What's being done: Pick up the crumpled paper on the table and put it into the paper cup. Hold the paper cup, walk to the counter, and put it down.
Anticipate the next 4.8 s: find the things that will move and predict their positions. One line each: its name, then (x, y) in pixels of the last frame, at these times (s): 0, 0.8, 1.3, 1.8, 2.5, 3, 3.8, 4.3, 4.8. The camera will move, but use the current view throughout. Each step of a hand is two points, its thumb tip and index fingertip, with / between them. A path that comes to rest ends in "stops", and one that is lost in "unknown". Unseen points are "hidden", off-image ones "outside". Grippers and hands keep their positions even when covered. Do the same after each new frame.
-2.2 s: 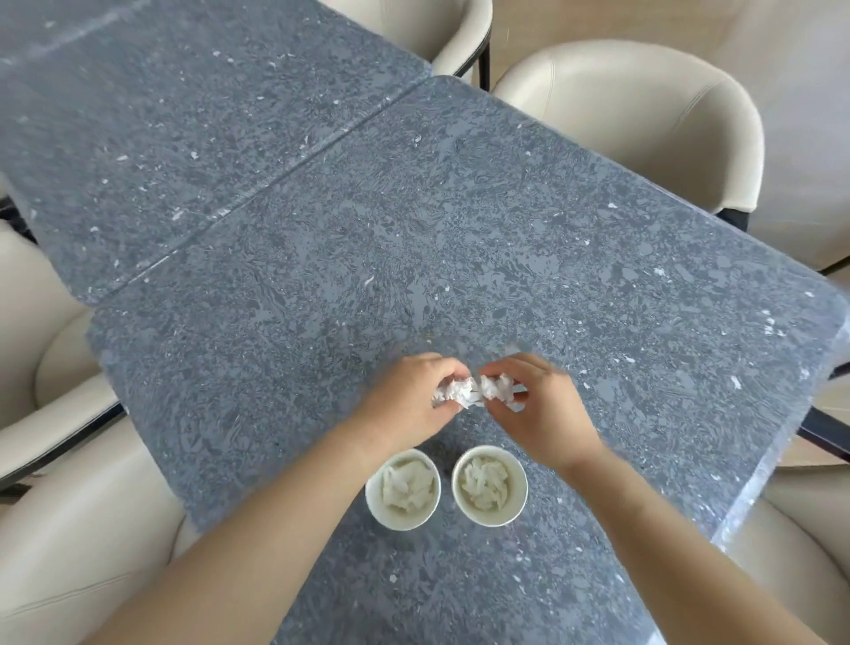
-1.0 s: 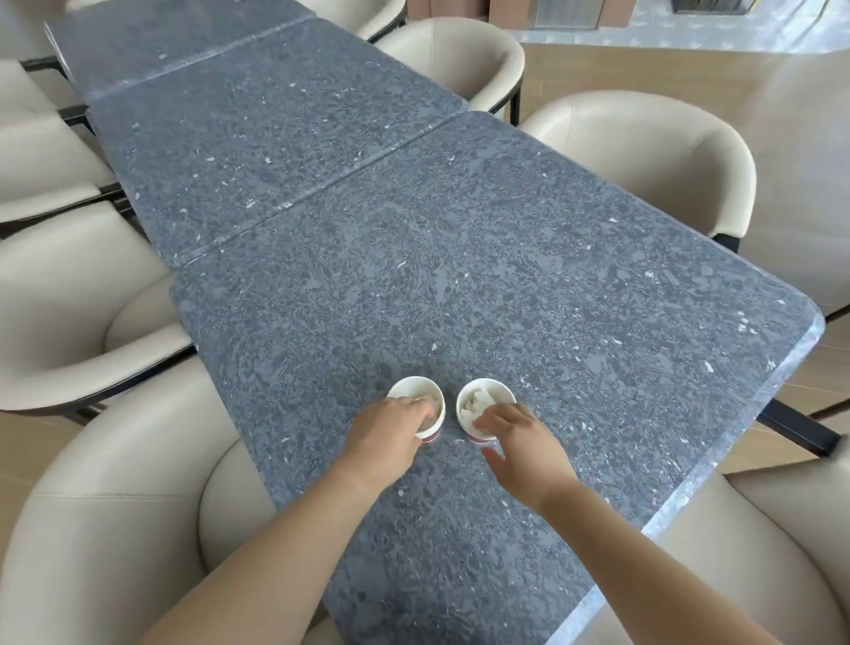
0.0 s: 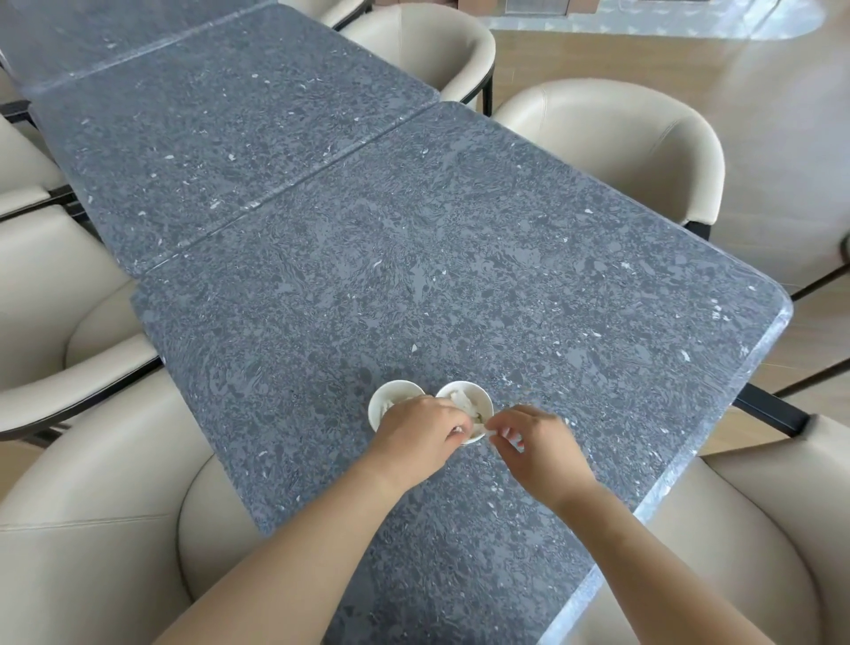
stack of red paper cups: (394, 404) (399, 413) (395, 446) (385, 497) outside outside outside outside outside
stack of red paper cups: (465, 410) (462, 413) (470, 445) (452, 504) outside outside outside outside outside
left hand: (466, 427)/(470, 434) (414, 449)/(414, 425) (390, 462)/(408, 448) (366, 513)/(392, 491) outside outside outside unknown
right hand: (495, 434)/(486, 426) (473, 451)/(465, 433) (481, 467)/(472, 459) (462, 529)/(453, 512) outside outside outside outside outside

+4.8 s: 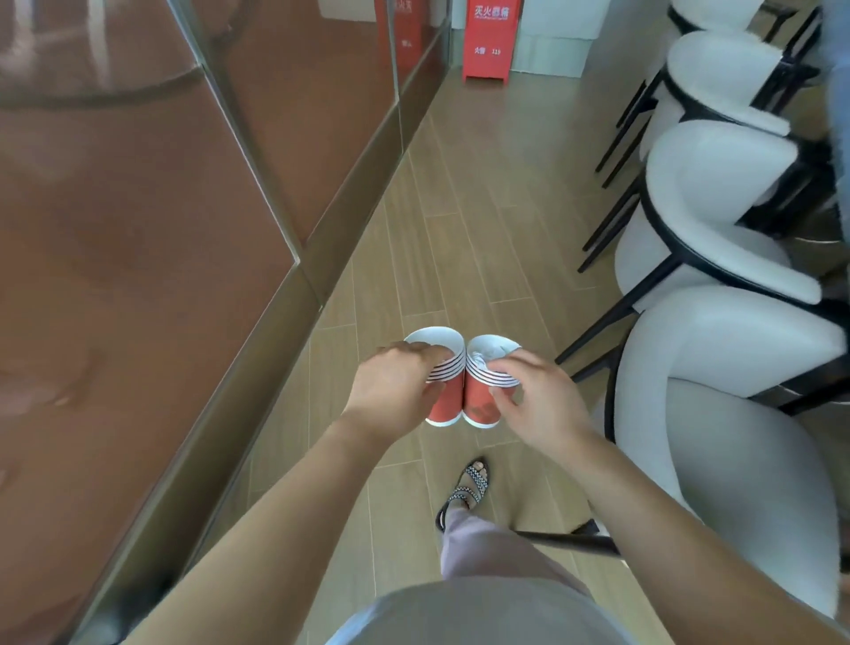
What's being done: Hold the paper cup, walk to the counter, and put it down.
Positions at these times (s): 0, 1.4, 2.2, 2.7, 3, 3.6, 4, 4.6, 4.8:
stack of red paper cups: (441, 376) (560, 29) outside outside outside outside outside outside outside
stack of red paper cups: (489, 380) (584, 38) outside outside outside outside outside outside outside
left hand: (436, 377)/(451, 355) (557, 27)/(563, 26) outside outside outside outside outside outside outside
right hand: (501, 390)/(488, 370) (586, 43)/(585, 35) outside outside outside outside outside outside outside

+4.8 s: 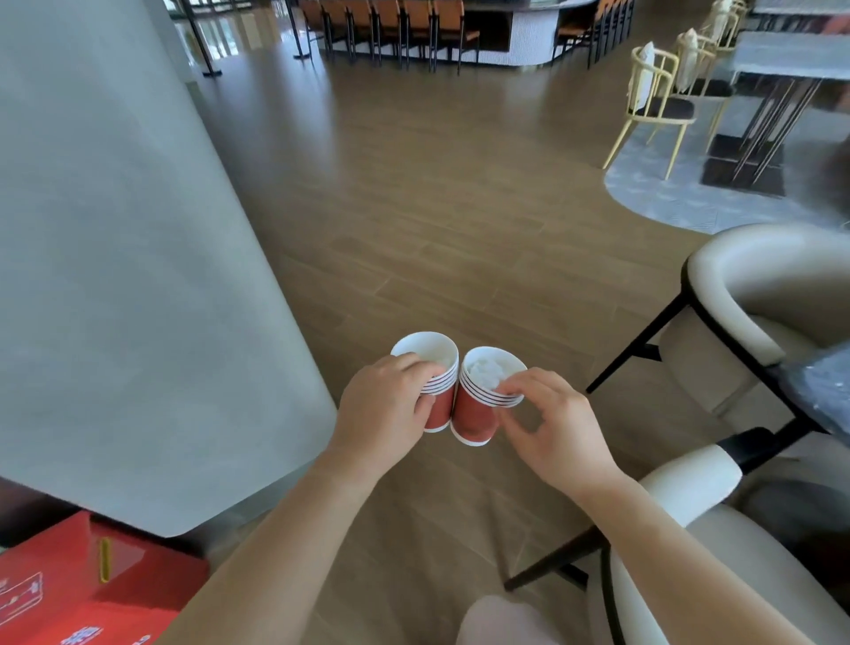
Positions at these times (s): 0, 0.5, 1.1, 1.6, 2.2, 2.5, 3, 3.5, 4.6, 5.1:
stack of red paper cups: (432, 379) (450, 247) (449, 160) (399, 111) (370, 80) (351, 74) (308, 76) (273, 68) (187, 58) (176, 59)
stack of red paper cups: (485, 395) (484, 257) (473, 165) (417, 115) (386, 84) (366, 75) (323, 72) (284, 64) (201, 56) (187, 57)
left hand: (420, 404)/(438, 375) (443, 259)/(456, 244) (445, 168)/(453, 159) (395, 119)/(402, 112) (368, 84)/(373, 80) (351, 79)/(354, 73) (307, 78)/(308, 73) (272, 69)/(273, 65) (187, 60)/(186, 56) (176, 59)/(175, 57)
right hand: (503, 411)/(500, 392) (496, 267)/(492, 252) (483, 174)/(480, 163) (425, 122)/(422, 114) (393, 89)/(390, 81) (374, 79)/(370, 73) (328, 74)/(324, 69) (290, 66)/(286, 61) (206, 58)/(202, 54) (192, 59)/(188, 55)

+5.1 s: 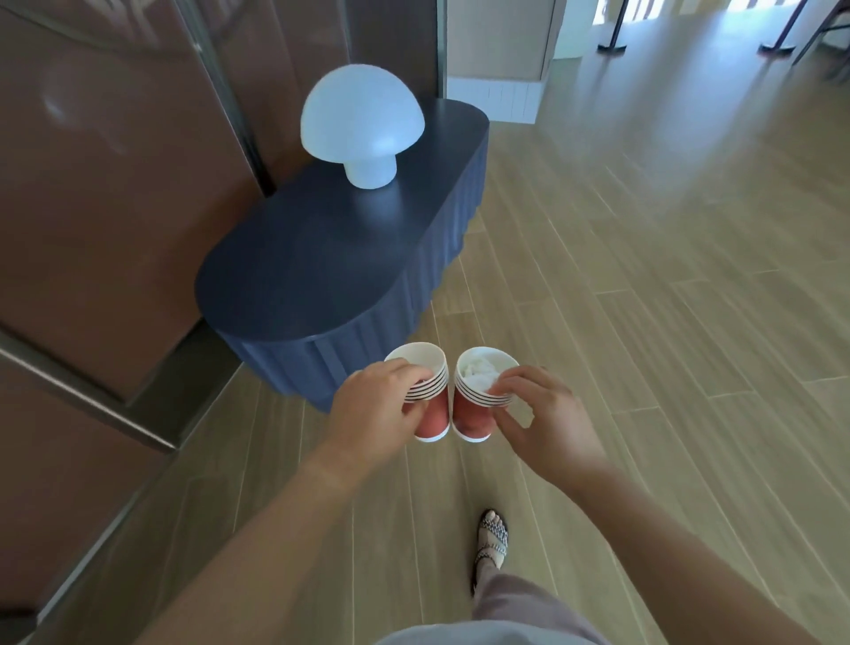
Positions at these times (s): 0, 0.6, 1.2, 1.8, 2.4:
stack of red paper cups: (424, 390) (444, 226) (357, 164) (312, 176) (319, 211)
stack of red paper cups: (479, 394) (482, 224) (385, 163) (338, 173) (335, 199)
left hand: (420, 398)/(431, 370) (441, 238)/(446, 219) (360, 174)/(363, 162) (320, 181)/(321, 178) (326, 214)/(324, 210)
right hand: (499, 410)/(493, 394) (496, 237)/(491, 221) (396, 173)/(392, 166) (350, 179)/(348, 174) (350, 203)/(345, 200)

